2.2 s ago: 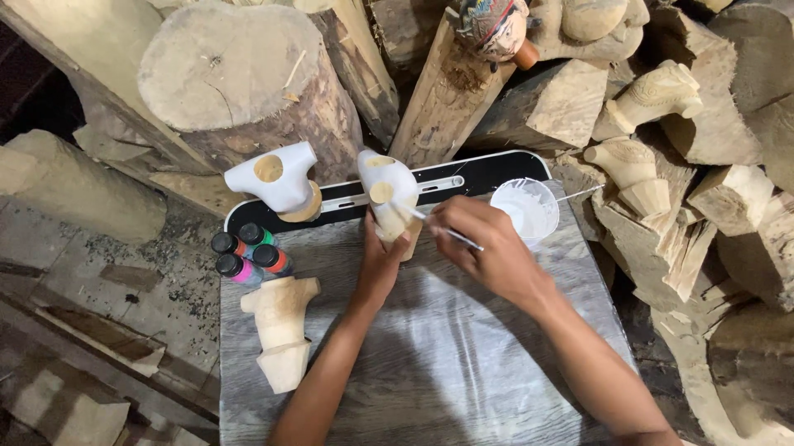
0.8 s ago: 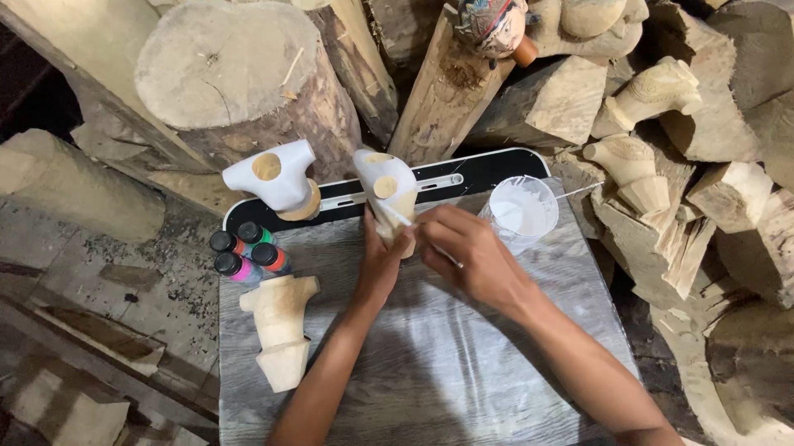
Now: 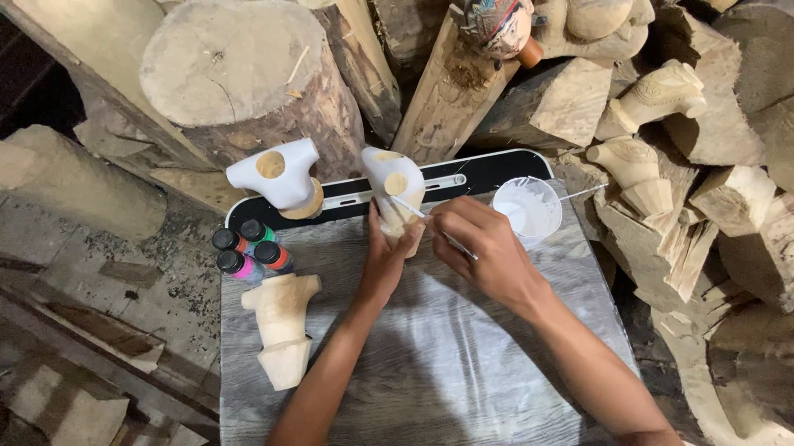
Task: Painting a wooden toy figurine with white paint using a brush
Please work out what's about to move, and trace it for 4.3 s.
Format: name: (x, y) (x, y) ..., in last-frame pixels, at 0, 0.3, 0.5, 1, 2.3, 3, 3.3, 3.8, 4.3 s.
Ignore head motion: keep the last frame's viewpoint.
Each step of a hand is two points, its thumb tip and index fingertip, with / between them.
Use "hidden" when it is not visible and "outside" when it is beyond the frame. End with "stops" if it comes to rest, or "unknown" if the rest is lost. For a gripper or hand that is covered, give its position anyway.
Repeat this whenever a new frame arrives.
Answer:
thin white paintbrush: (435, 228) (449, 224) (442, 227) (453, 214) (444, 229) (428, 234) (455, 208) stops
right hand: (431, 231)/(438, 240) (439, 223)/(447, 230) (427, 231)/(439, 238) (446, 216)/(453, 225) (433, 232)/(444, 237) (426, 240)/(437, 248) (448, 213)/(453, 216) (445, 220)/(451, 225) (444, 220)/(453, 226)

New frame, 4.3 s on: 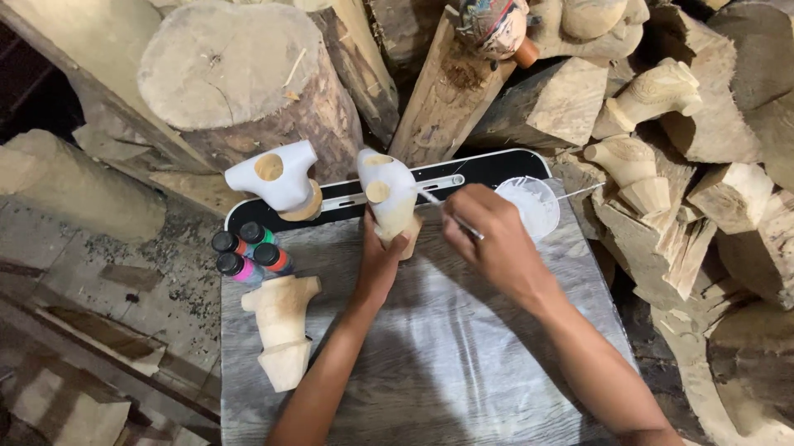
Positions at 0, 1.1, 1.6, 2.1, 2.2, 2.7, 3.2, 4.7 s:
thin white paintbrush: (448, 212) (441, 227) (445, 229) (461, 202) (460, 209) (461, 203) (443, 227) (430, 230)
left hand: (408, 229)/(369, 196) (409, 232)/(371, 199) (408, 237)/(378, 204) (409, 237)/(387, 209) (409, 236)/(390, 211) (408, 237)/(376, 203) (408, 231)/(371, 207) (420, 228)/(372, 198)
right hand: (443, 220)/(451, 226) (432, 229)/(442, 238) (436, 229)/(444, 242) (456, 206)/(457, 212) (453, 213)/(454, 220) (457, 208)/(460, 214) (438, 230)/(444, 237) (428, 234)/(433, 242)

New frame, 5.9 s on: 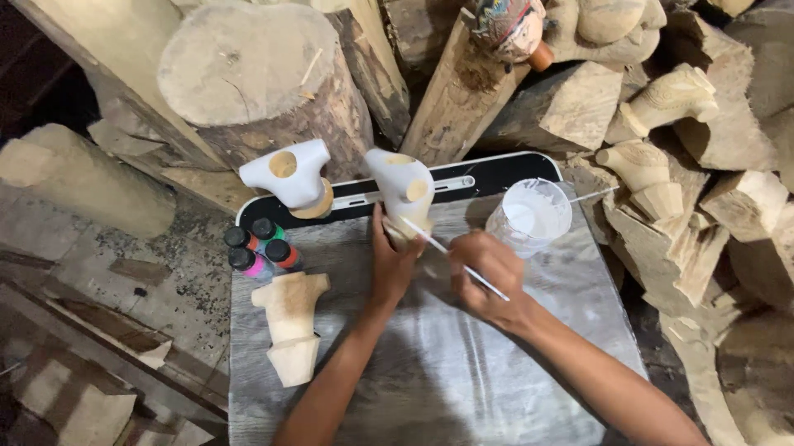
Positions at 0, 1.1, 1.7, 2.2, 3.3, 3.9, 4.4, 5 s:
thin white paintbrush: (455, 259) (462, 235) (459, 235) (459, 233) (447, 244) (452, 241) (453, 230) (439, 238)
right hand: (453, 262)/(449, 263) (460, 239)/(461, 237) (458, 239)/(459, 240) (458, 235)/(461, 237) (442, 249)/(443, 250) (446, 246)/(450, 248) (447, 228)/(447, 230) (432, 240)/(432, 242)

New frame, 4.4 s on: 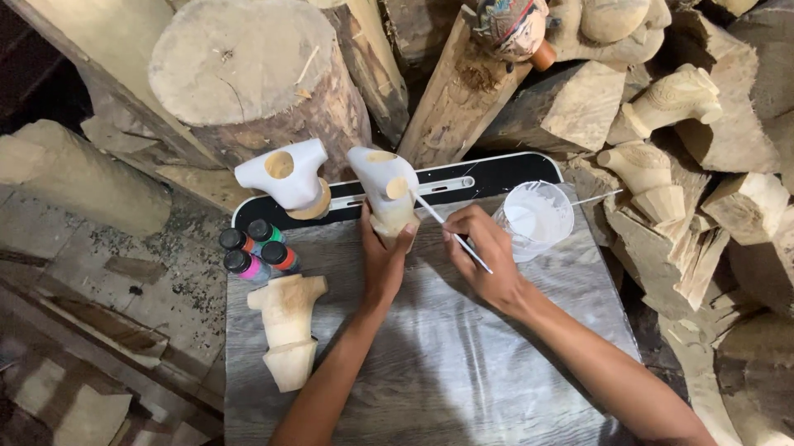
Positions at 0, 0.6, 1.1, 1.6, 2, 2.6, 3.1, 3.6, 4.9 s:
thin white paintbrush: (453, 233) (439, 241) (452, 233) (452, 237) (453, 232) (455, 227) (450, 235) (450, 235) (464, 230)
right hand: (447, 231)/(447, 233) (432, 243)/(432, 245) (446, 234)/(446, 233) (444, 236)/(445, 234) (445, 232)/(447, 233) (449, 227)/(450, 226) (443, 237)/(444, 237) (442, 234)/(445, 232) (463, 225)/(460, 225)

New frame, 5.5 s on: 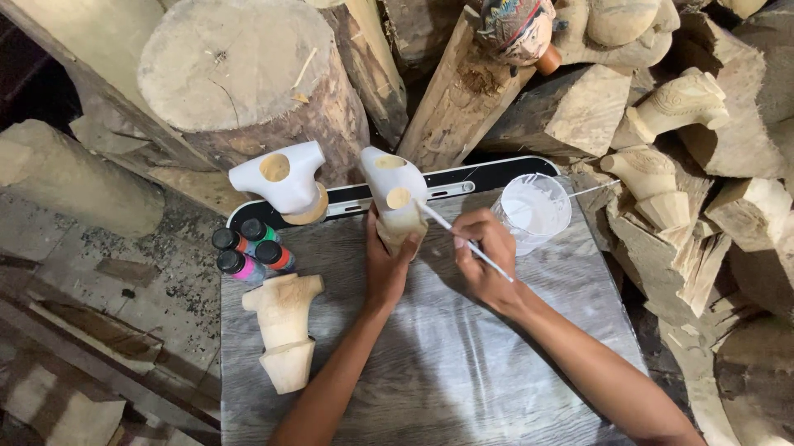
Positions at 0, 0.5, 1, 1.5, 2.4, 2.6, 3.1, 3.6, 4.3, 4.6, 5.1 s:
thin white paintbrush: (465, 242) (458, 250) (446, 253) (457, 245) (461, 245) (450, 244) (458, 239) (464, 229) (457, 245) (453, 244) (460, 232)
right hand: (456, 237)/(457, 240) (448, 250)/(448, 251) (433, 253)/(434, 255) (446, 239)/(448, 243) (448, 241)/(448, 245) (439, 244)/(438, 245) (450, 235)/(450, 237) (461, 227)/(458, 228) (450, 243)/(450, 243) (448, 243)/(447, 243) (456, 231)/(453, 229)

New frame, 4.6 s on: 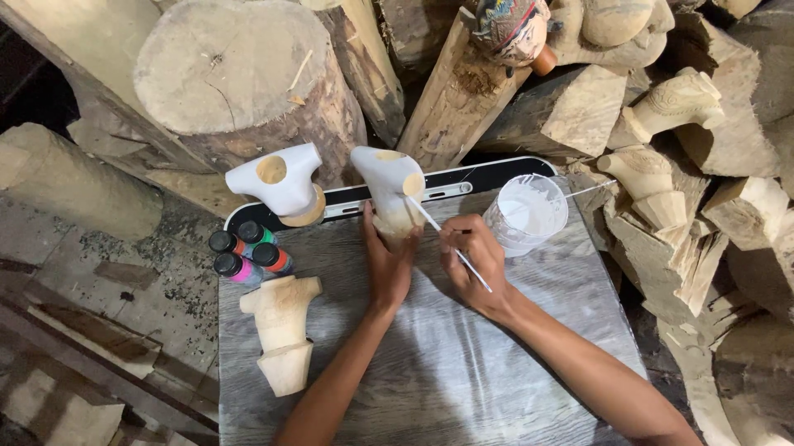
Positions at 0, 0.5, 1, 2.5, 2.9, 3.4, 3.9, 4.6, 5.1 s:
right hand: (444, 243)/(443, 244) (451, 231)/(449, 230) (452, 229)/(449, 230) (447, 229)/(446, 232) (438, 240)/(436, 242) (431, 246)/(431, 248) (450, 237)/(448, 234) (442, 252)/(438, 247) (438, 247)/(439, 249)

